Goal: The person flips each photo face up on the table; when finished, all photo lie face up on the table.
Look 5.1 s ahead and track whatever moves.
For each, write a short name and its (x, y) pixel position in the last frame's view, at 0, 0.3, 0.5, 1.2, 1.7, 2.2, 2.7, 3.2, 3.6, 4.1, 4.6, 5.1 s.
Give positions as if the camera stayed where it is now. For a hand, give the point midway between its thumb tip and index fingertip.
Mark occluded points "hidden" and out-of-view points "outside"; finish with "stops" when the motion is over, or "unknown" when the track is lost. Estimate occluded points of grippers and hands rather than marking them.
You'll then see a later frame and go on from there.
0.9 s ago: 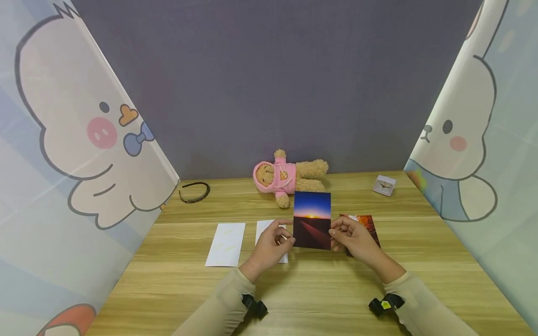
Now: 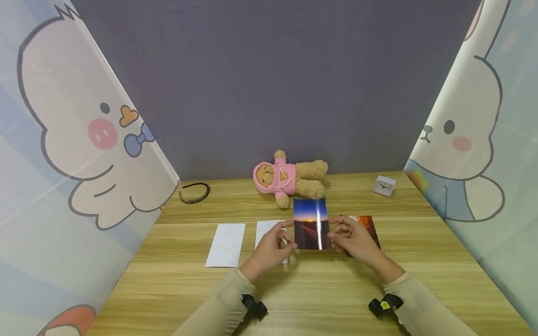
sunset landscape photo: (312, 224) (311, 226) (312, 227) (313, 232) (314, 235) (314, 236) (316, 236) (317, 238) (313, 233) stops
left hand: (296, 237) (296, 239) (297, 240) (300, 244) (300, 247) (301, 249) (301, 251) (301, 252) (296, 245) (281, 246) (274, 250) (266, 251)
right hand: (331, 233) (330, 236) (330, 237) (330, 241) (330, 244) (331, 247) (332, 249) (333, 249) (331, 245) (318, 244) (301, 246) (287, 249)

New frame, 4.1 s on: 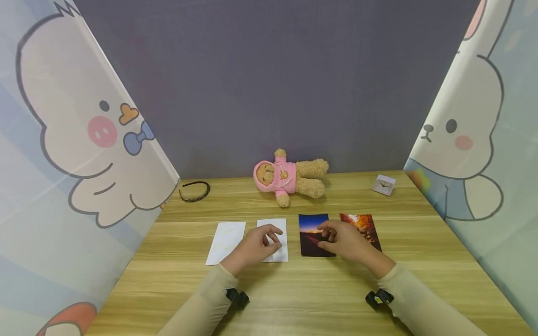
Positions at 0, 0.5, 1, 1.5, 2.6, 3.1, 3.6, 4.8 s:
left hand: (281, 244) (275, 248) (267, 249) (265, 253) (264, 255) (264, 257) (264, 259) (263, 249)
right hand: (319, 242) (302, 244) (288, 247) (279, 253) stops

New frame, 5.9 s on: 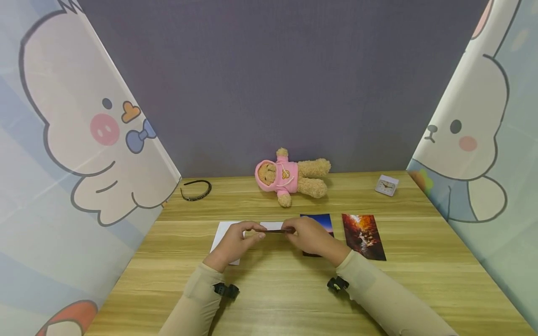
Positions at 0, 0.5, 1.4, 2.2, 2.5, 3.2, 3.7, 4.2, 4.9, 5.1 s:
left hand: (264, 237) (261, 235) (256, 235) (258, 229) (258, 228) (257, 227) (255, 225) stops
right hand: (282, 239) (282, 233) (286, 227) (286, 225) (287, 224) (289, 218) stops

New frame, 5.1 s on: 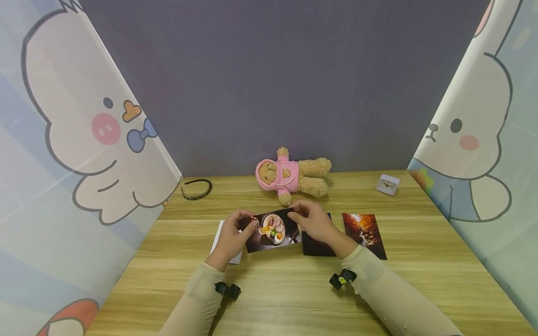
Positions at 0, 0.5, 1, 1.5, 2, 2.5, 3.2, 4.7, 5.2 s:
ramen bowl photo: (272, 230) (268, 216) (264, 213) (266, 222) (266, 227) (268, 220) (271, 214) (275, 220) (276, 226)
left hand: (254, 222) (250, 219) (244, 217) (246, 219) (248, 221) (250, 220) (253, 219) (257, 225) (259, 232)
right hand: (288, 216) (292, 212) (290, 217) (285, 219) (282, 227) (284, 225) (286, 221) (289, 221) (287, 226)

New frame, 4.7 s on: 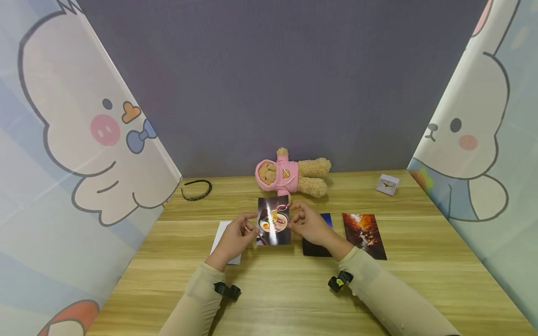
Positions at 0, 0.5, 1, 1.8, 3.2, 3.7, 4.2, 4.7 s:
ramen bowl photo: (274, 220) (275, 226) (275, 232) stops
left hand: (257, 226) (259, 232) (258, 238) (259, 243) (237, 243) (215, 249) (213, 257) (216, 260)
right hand: (288, 221) (287, 226) (287, 233) (289, 237) (267, 237) (245, 247) (233, 254) (230, 259)

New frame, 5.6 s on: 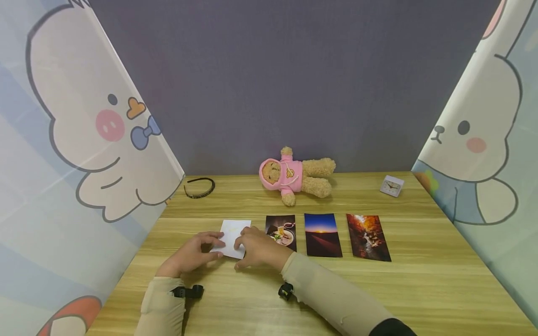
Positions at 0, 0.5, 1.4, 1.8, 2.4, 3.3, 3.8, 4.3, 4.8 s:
pink and dark photo: (232, 239) (233, 234) (227, 229) (226, 229) (227, 229) (229, 227) (229, 226) (228, 236) (228, 240)
left hand: (220, 256) (218, 251) (214, 239) stops
right hand: (231, 266) (232, 257) (232, 232) (233, 225) (234, 219) (241, 215) (245, 214) (243, 216) (242, 223)

